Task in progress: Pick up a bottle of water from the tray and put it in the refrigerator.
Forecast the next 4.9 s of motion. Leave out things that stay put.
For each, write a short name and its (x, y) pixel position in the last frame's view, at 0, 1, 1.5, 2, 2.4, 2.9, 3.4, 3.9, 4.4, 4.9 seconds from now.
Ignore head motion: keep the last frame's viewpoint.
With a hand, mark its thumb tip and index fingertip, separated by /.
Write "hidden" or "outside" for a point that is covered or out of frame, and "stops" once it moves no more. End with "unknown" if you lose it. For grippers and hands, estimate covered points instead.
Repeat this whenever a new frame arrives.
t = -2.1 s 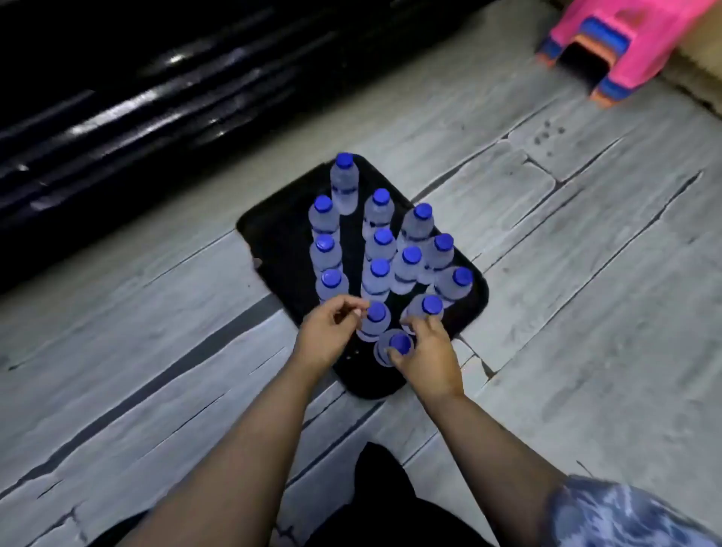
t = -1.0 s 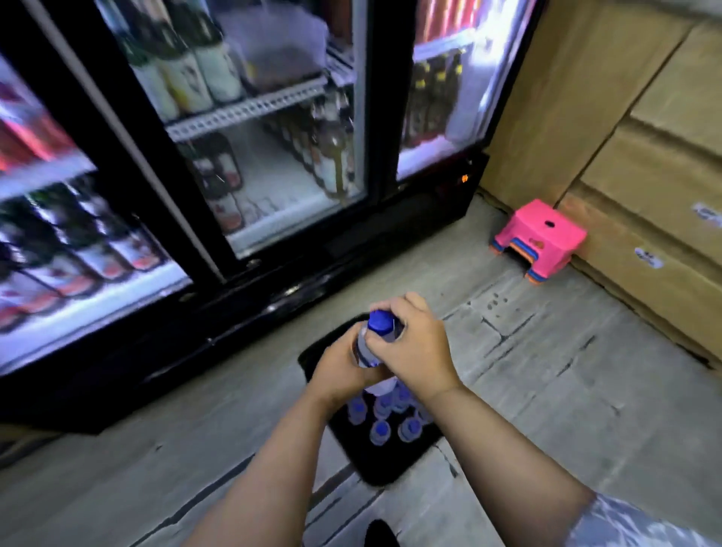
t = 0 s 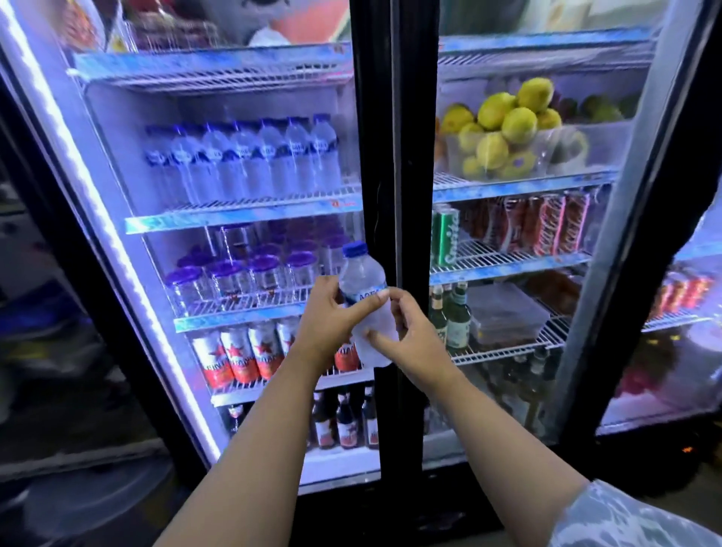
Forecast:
small blue-capped water bottle: (368, 305) (437, 227) (465, 237) (446, 309) (350, 346) (257, 342) (190, 232) (178, 170) (176, 153) (167, 165)
black-framed glass refrigerator door: (220, 248) (227, 214) (209, 243) (146, 305) (80, 319) outside outside stops
left hand: (386, 293)/(372, 286) (393, 197)/(379, 196) (408, 222)/(383, 228) (299, 342)/(111, 353) (25, 387)/outside unknown
right hand: (363, 329)/(370, 296) (419, 243)/(436, 221) (439, 257)/(463, 225) (420, 350)/(439, 280) (322, 414)/(366, 296) (222, 420)/(263, 319) (156, 257)/(202, 201) (158, 183)/(194, 154) (164, 156)/(180, 152) (159, 174)/(173, 167)

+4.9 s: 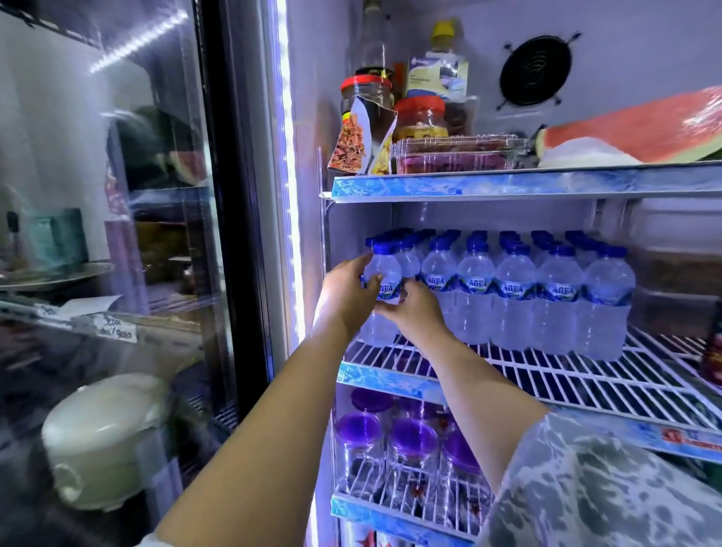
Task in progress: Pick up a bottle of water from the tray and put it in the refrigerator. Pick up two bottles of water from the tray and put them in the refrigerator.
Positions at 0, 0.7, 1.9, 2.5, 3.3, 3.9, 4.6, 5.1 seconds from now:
small blue-capped water bottle: (382, 292) (381, 292) (368, 290) (363, 276) stops
left hand: (375, 272)/(370, 251) (374, 334)/(360, 359) (373, 335)/(360, 356) (370, 337)/(365, 345) outside unknown
right hand: (370, 301)/(390, 298) (369, 248)/(390, 239) (361, 248)/(370, 245) (401, 265)/(391, 254) unknown

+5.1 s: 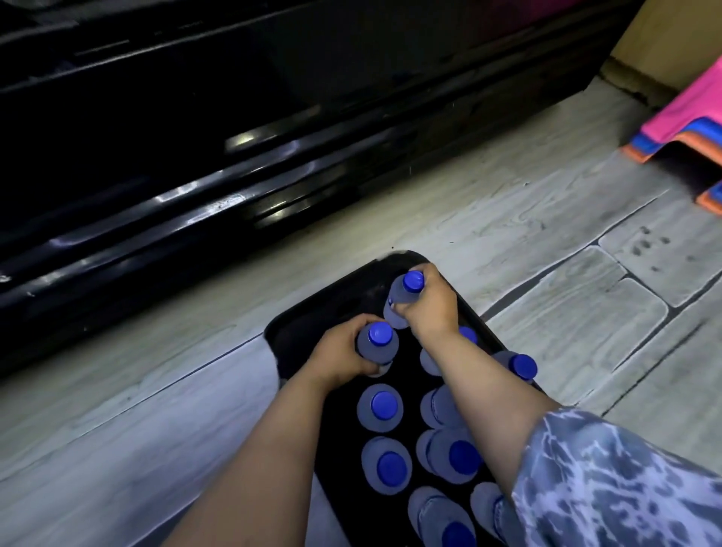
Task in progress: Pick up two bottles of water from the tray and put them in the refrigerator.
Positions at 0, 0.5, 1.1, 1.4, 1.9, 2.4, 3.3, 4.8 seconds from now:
small blue-capped water bottle: (377, 345) (260, 178) hidden hidden hidden hidden hidden hidden
small blue-capped water bottle: (403, 298) (411, 141) hidden hidden hidden hidden hidden hidden
left hand: (382, 371)/(385, 327) (324, 261)/(292, 172) unknown
right hand: (399, 304)/(408, 280) (375, 146)/(412, 86) unknown

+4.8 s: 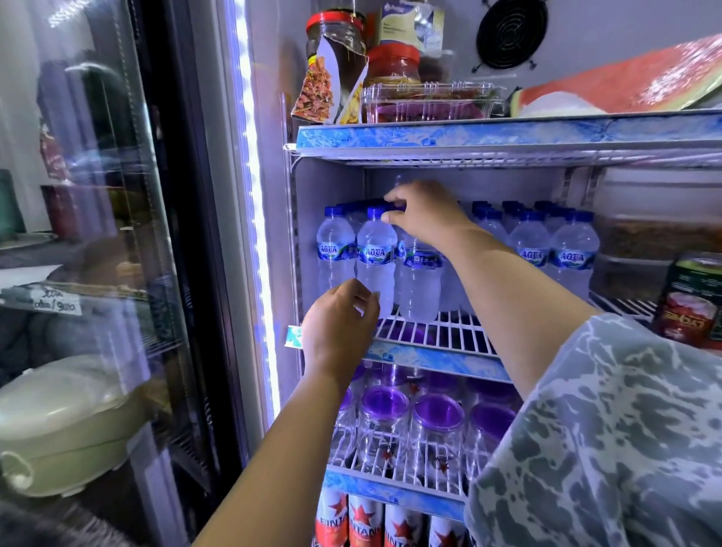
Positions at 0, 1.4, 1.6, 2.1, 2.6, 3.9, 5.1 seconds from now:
small blue-capped water bottle: (420, 268) (417, 266) (416, 267) (430, 287) stops
left hand: (372, 291)/(366, 302) (396, 315)/(381, 342) (397, 315)/(382, 342) (399, 308)/(393, 323) (680, 417)/(673, 428) outside unknown
right hand: (382, 215)/(389, 197) (413, 216)/(408, 209) (409, 219)/(408, 209) (444, 221)/(443, 208) outside unknown

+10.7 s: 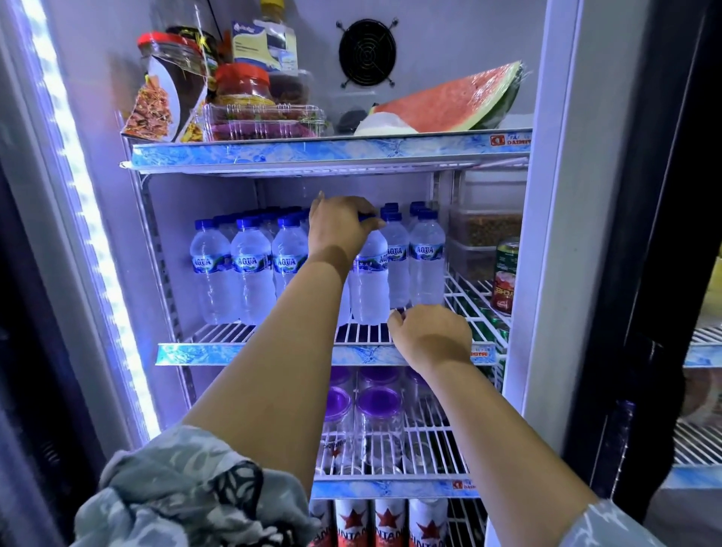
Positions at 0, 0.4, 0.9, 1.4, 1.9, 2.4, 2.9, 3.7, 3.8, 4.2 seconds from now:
small blue-capped water bottle: (343, 295) (343, 295) (343, 295) (331, 273) (333, 272) (341, 297) (341, 297) (341, 297) (341, 297) hidden
left hand: (377, 213)/(372, 212) (372, 213)/(372, 209) (379, 215)/(374, 208) (336, 243)/(325, 209) (341, 265)/(328, 213) (389, 241)/(358, 207) (391, 242)/(362, 212) (429, 413)/(438, 405) (486, 514)/(501, 508) outside
right hand: (401, 304)/(415, 341) (399, 308)/(417, 349) (404, 315)/(415, 340) (403, 313)/(413, 340) (402, 310)/(413, 334) (403, 308)/(412, 335) (402, 307)/(412, 336) (508, 491)/(488, 464) outside unknown

